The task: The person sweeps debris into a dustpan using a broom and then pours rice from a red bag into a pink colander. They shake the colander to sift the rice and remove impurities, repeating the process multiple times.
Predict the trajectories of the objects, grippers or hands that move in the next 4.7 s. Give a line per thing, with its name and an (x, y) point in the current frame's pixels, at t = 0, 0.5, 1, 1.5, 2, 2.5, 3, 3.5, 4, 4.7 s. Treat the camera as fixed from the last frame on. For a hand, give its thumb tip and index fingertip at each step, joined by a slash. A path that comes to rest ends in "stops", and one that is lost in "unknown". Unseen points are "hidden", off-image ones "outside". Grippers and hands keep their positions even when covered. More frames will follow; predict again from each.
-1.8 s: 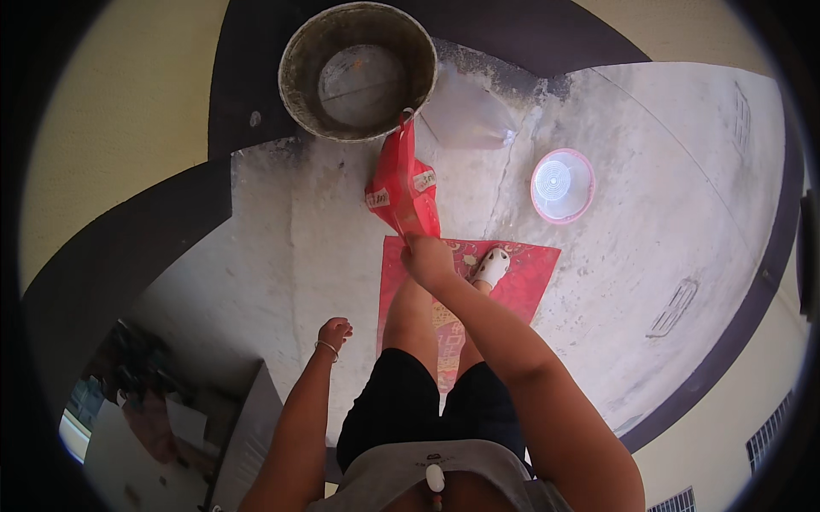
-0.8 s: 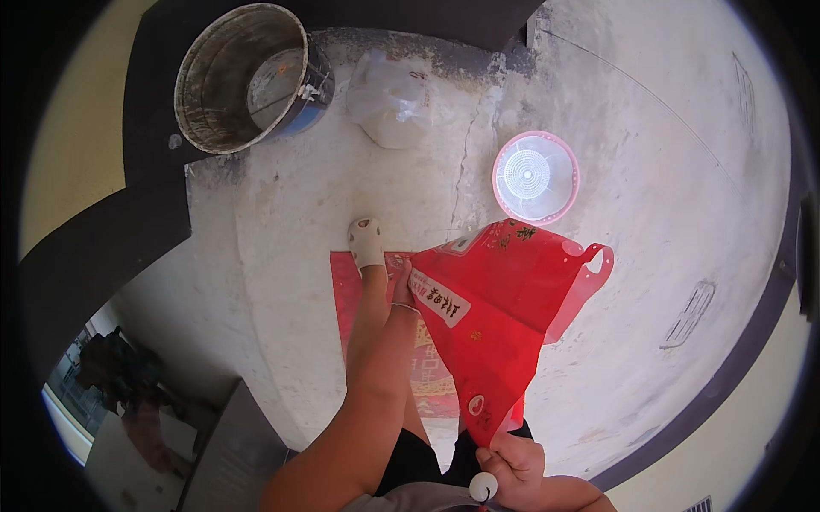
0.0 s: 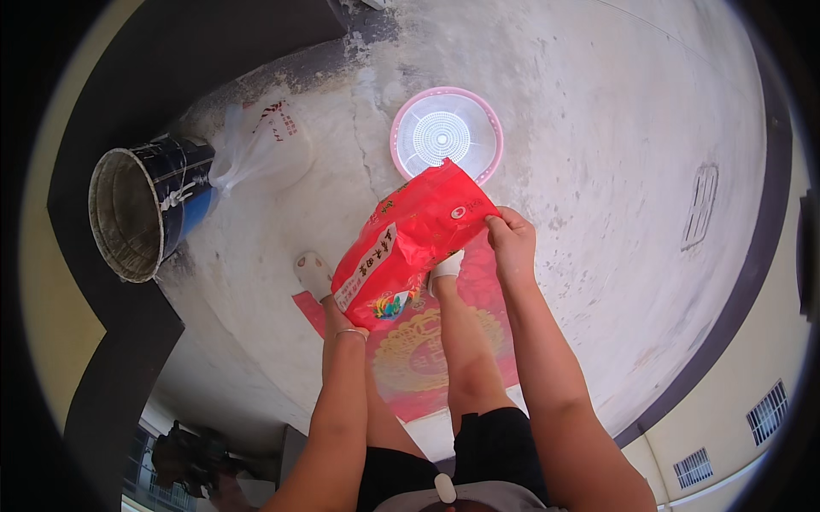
red rice bag: (410, 243) (409, 211) (413, 207) (407, 213) (398, 214) (387, 236) (365, 260) (337, 273) (473, 270) (550, 303)
dirty blue bucket: (149, 207) (149, 207) (149, 207) (149, 207) (149, 207) (149, 207) (149, 207) (148, 199) (166, 246) (276, 235)
left hand: (330, 287)/(347, 276) (340, 281)/(369, 266) (358, 287)/(384, 272) (362, 290)/(382, 274) (323, 265)/(334, 254) (316, 238)/(332, 245) (343, 244)/(360, 253) (163, 243)/(180, 236) (149, 305)/(160, 295) (211, 391)/(207, 361)
right hand: (489, 216)/(480, 215) (497, 180)/(492, 177) (499, 180)/(493, 177) (511, 185)/(505, 181) (501, 243)/(495, 242) (418, 340)/(422, 343) (360, 372)/(353, 361) (392, 352)/(398, 353) (518, 347)/(509, 350) (472, 376)/(473, 375)

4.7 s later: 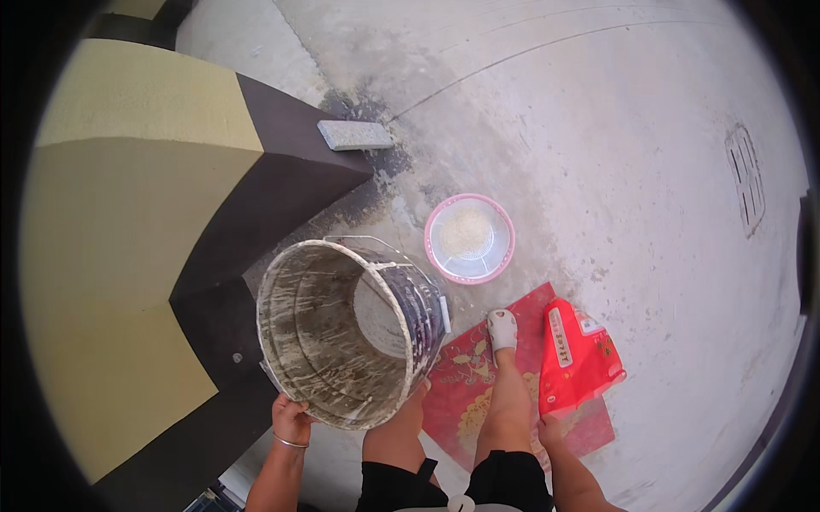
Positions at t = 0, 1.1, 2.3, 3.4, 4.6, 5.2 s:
red rice bag: (577, 358) (463, 489) outside stops
pink and white colander: (469, 238) (469, 238) (452, 467) (400, 378) (439, 378) (435, 387)
dirty blue bucket: (351, 330) (312, 327) (365, 366) hidden hidden hidden
left hand: (304, 417)/(305, 400) (298, 354)/(305, 344) (336, 377)/(335, 370) (323, 417)/(329, 399) (323, 408)/(346, 392) (312, 417)/(343, 401)
right hand: (532, 434)/(534, 433) (461, 488)/(469, 489) (453, 495)/(458, 493) (427, 479)/(439, 473) (440, 462)/(457, 456) (445, 471)/(463, 466)

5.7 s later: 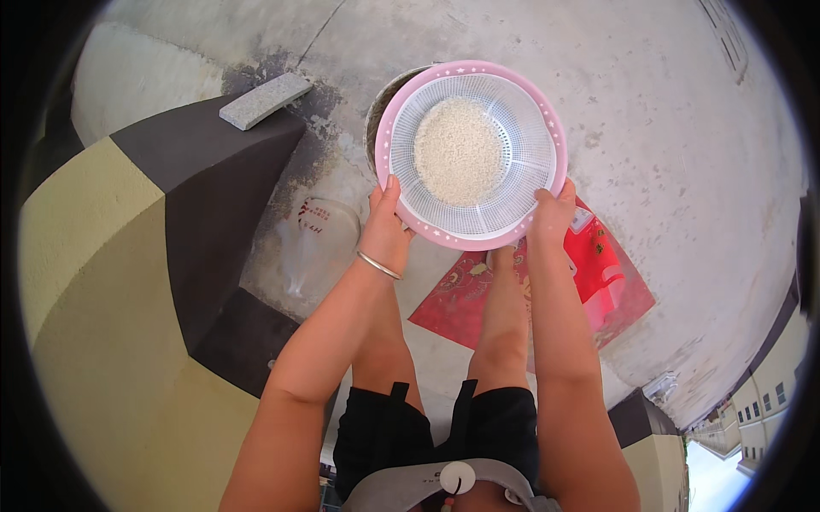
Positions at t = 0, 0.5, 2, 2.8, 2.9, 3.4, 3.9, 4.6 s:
pink and white colander: (470, 155) (468, 153) (440, 149) (426, 144) (458, 142) (456, 156) (438, 148) (434, 152)
left hand: (361, 170)/(386, 166) (360, 184)/(384, 177) (351, 195)/(375, 195) (374, 197)/(390, 196) (385, 205)/(399, 207) (389, 212)/(385, 205) (400, 210)/(392, 206) (402, 210)/(386, 201)
right hand: (525, 190)/(536, 172) (531, 191)/(542, 173) (515, 189)/(524, 167) (517, 172)/(523, 149) (529, 170)/(535, 147) (524, 179)/(529, 157) (529, 174)/(537, 153) (511, 186)/(520, 161)

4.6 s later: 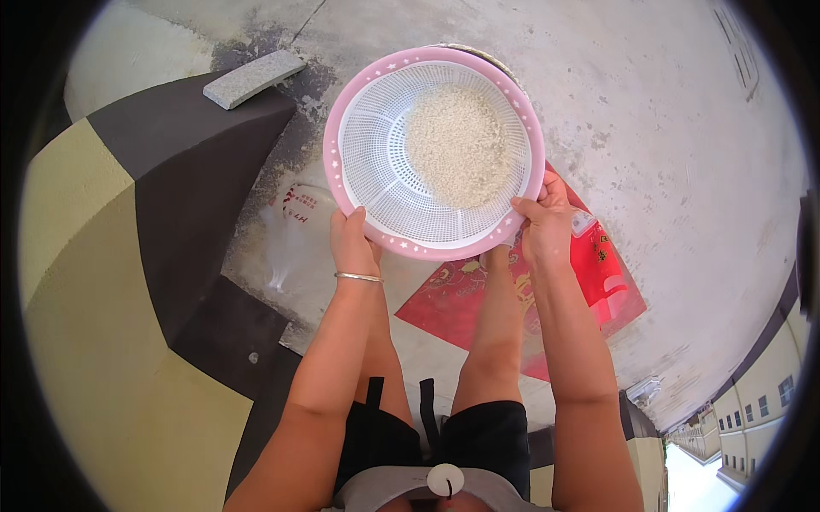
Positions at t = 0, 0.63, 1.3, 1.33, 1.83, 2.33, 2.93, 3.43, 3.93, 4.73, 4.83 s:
pink and white colander: (433, 154) (455, 165) (460, 153) (461, 152) (470, 150) (468, 148) (462, 142) (462, 150) (437, 197) (411, 202) (406, 201)
left hand: (392, 216)/(376, 204) (426, 238)/(424, 219) (433, 235)/(429, 209) (433, 235)/(429, 209) (435, 227)/(433, 213) (432, 224)/(430, 205) (432, 222)/(428, 205) (433, 233)/(427, 209) (398, 279)/(402, 264) (194, 278)/(199, 276) (222, 282)/(224, 280)
right hand: (516, 199)/(528, 172) (550, 186)/(559, 155) (443, 214)/(430, 186) (444, 218)/(431, 191) (495, 135)/(482, 115) (460, 186)/(438, 166) (446, 214)/(434, 191) (585, 175)/(585, 142) (530, 207)/(529, 193) (471, 227)/(474, 207) (466, 225)/(470, 205)

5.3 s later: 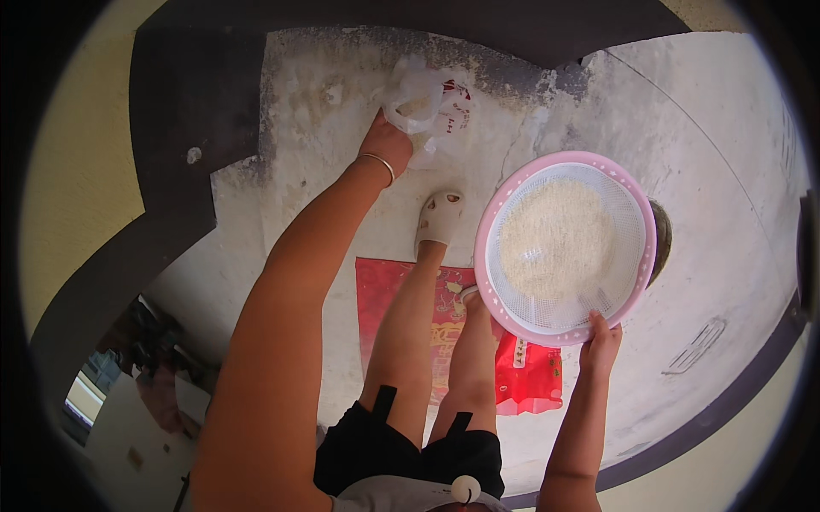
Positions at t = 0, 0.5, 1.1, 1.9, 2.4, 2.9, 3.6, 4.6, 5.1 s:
pink and white colander: (565, 248) (562, 246) (579, 249) (475, 217) (432, 189) (450, 167) (409, 169) (424, 141) (442, 193)
translucent plastic bag with red print: (427, 109) (425, 122) (441, 118) (439, 94) (428, 96) (423, 97) (420, 112) (431, 84) (430, 118)
left hand: (397, 150)/(398, 143) (415, 172)/(414, 175) (489, 198)/(497, 171) (427, 95)/(428, 87) (375, 119)/(385, 112) (382, 179)/(400, 160) (379, 212)/(374, 203) (396, 98)/(381, 105) (409, 221)/(384, 203)
right hand: (595, 314)/(596, 301) (592, 311)/(594, 298) (599, 316)/(599, 303) (532, 267)/(532, 255) (483, 222)/(483, 220) (489, 204)/(490, 206) (478, 160)/(481, 157) (493, 141)/(489, 138) (505, 229)/(499, 224)

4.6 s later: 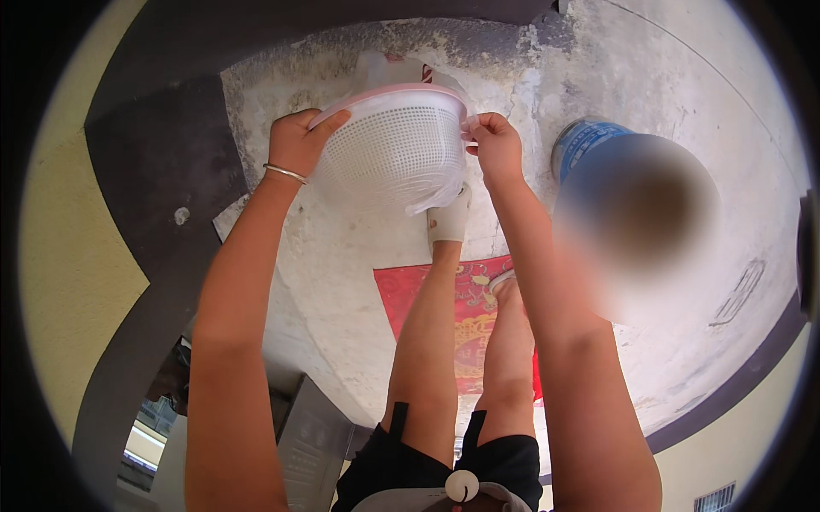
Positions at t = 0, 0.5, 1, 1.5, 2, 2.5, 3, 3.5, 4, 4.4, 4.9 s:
red rice bag: (537, 365) (537, 365) (537, 365) (537, 365) (537, 365) (580, 350) (575, 350) (611, 368) (569, 437) (496, 379) (452, 329)
pink and white colander: (391, 143) (413, 206) (470, 260) (498, 244) (521, 245) stops
translucent plastic bag with red print: (397, 72) (400, 111) (407, 126) stops
left hand: (337, 111)/(328, 121) (379, 248)/(347, 235) (446, 326)/(435, 333) (475, 306)/(483, 291) (460, 318)/(466, 303) (466, 333)/(471, 312) (481, 353)/(482, 336) (469, 346)/(468, 329) (507, 314)/(509, 305) (364, 303)/(380, 298) (320, 300)/(334, 297)
right hand: (473, 123)/(468, 120) (510, 221)/(502, 215) (516, 288)/(515, 274) (525, 281)/(529, 272) (548, 335)/(556, 325) (547, 370)/(550, 366) (525, 380)/(533, 374) (578, 395)/(578, 395) (531, 495)/(528, 489) (516, 455)/(509, 454) (521, 380)/(515, 380)

